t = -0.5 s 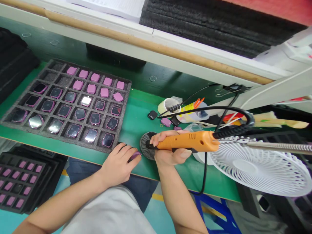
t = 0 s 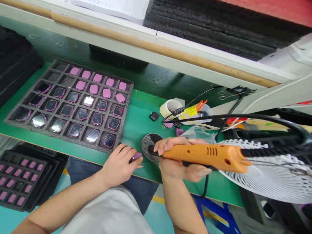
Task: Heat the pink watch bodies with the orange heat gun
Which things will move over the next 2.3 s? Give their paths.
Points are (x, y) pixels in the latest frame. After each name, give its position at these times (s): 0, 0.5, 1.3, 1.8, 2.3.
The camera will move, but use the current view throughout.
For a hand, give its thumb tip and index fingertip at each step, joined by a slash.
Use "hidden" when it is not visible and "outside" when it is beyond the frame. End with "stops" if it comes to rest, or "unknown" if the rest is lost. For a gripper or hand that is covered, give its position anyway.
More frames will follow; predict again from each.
orange heat gun tool: (202, 155) (198, 165) (195, 156) (199, 155) (202, 147)
pink watch body: (136, 157) (139, 159) (66, 82) hidden hidden
left hand: (140, 164)/(142, 158) (139, 162)/(141, 154) (73, 80)/(69, 74) (80, 87)/(78, 82) (90, 91)/(86, 76)
right hand: (207, 172)/(190, 141) (203, 181)/(185, 148) (210, 176)/(186, 143) (195, 167)/(186, 142) (196, 149)/(209, 136)

